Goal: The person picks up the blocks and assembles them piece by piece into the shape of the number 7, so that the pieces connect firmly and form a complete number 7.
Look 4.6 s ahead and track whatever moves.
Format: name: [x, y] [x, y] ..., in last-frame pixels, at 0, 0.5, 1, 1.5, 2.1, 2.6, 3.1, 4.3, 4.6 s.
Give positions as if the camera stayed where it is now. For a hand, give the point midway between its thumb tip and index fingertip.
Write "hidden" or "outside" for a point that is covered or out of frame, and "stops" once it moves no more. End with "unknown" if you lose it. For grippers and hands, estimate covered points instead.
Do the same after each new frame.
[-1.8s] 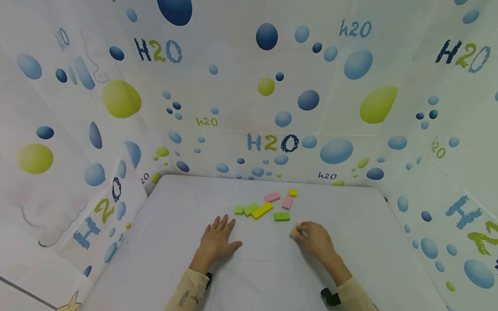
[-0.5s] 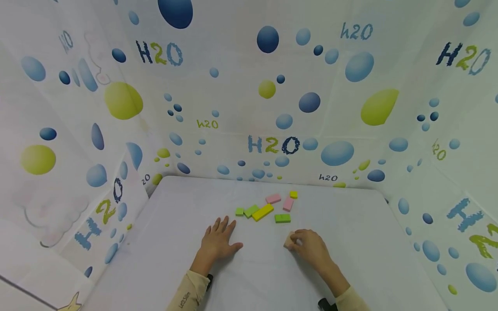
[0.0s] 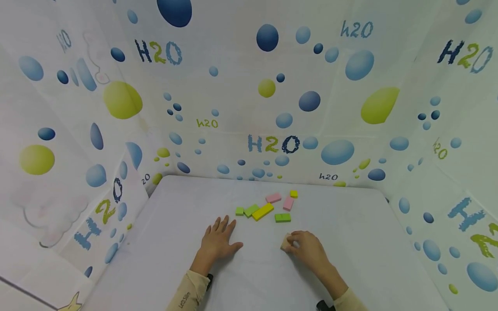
natural wooden block: [286, 242] [283, 245] [280, 248] [276, 252] [272, 255] stops
right hand: [281, 244] [277, 248] [274, 250] [270, 254] [267, 258] [265, 261] [263, 259] [278, 219] [277, 220]

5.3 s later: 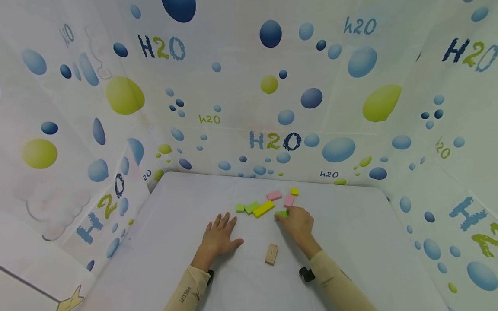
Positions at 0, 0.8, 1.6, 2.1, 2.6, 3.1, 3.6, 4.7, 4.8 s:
green rectangular block: [282, 214] [282, 215] [282, 217] [281, 219] [280, 220] [280, 222] [278, 225] [277, 230] [277, 230]
right hand: [275, 219] [275, 219] [273, 219] [272, 221] [272, 222] [272, 224] [271, 227] [270, 233] [270, 234]

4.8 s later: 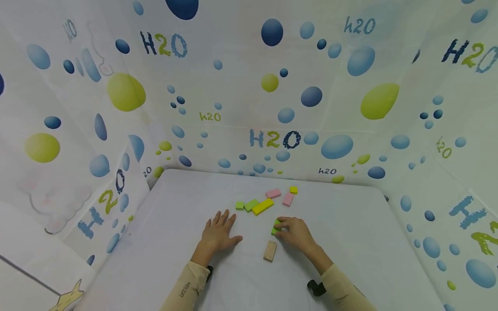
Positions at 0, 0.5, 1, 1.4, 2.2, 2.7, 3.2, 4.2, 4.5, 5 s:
green rectangular block: [276, 227] [276, 229] [275, 232] [275, 233] [275, 233] [274, 234] [274, 236] [273, 240] stops
right hand: [269, 231] [269, 232] [268, 235] [268, 235] [268, 236] [267, 237] [267, 239] [266, 244] [265, 244] [269, 231]

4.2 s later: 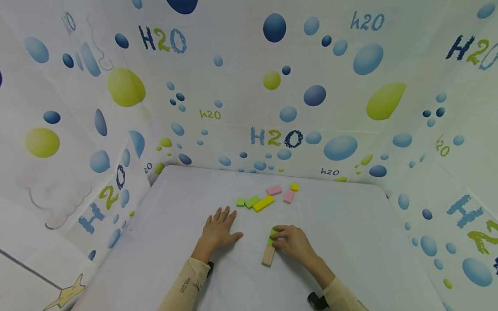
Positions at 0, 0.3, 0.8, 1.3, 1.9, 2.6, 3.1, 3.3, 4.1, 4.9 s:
pink rectangular block: [289, 196] [289, 196] [289, 196] [289, 196] [288, 197] [288, 197] [288, 198] [288, 198] [286, 201] [281, 209]
right hand: [266, 241] [265, 241] [270, 228] [275, 211] [280, 201] [281, 198] [280, 196] [281, 197] [279, 199] [274, 208]

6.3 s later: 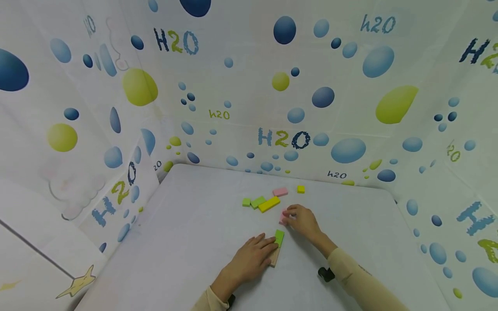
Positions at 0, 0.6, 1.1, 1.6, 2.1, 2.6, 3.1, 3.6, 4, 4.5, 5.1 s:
natural wooden block: [275, 257] [275, 257] [275, 257] [275, 257] [275, 257] [275, 257] [273, 259] [273, 261] [272, 264] [271, 266] [271, 269]
green rectangular block: [279, 238] [279, 238] [279, 238] [279, 238] [279, 238] [279, 238] [279, 240] [278, 242] [277, 245] [277, 246] [276, 249]
pink rectangular block: [284, 219] [283, 221] [282, 222] [282, 223] [281, 223] [282, 223] [281, 225] [281, 228] [280, 230] stops
right hand: [277, 217] [276, 220] [275, 222] [275, 223] [275, 224] [275, 224] [274, 226] [274, 228] stops

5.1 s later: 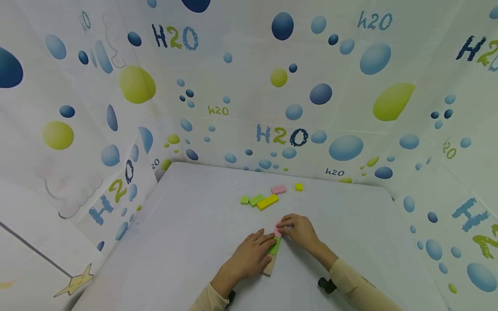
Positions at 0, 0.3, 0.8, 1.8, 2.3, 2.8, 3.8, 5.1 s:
right hand: [272, 228] [272, 228] [271, 221] [264, 205] [261, 204] [262, 205] [263, 206] [270, 203]

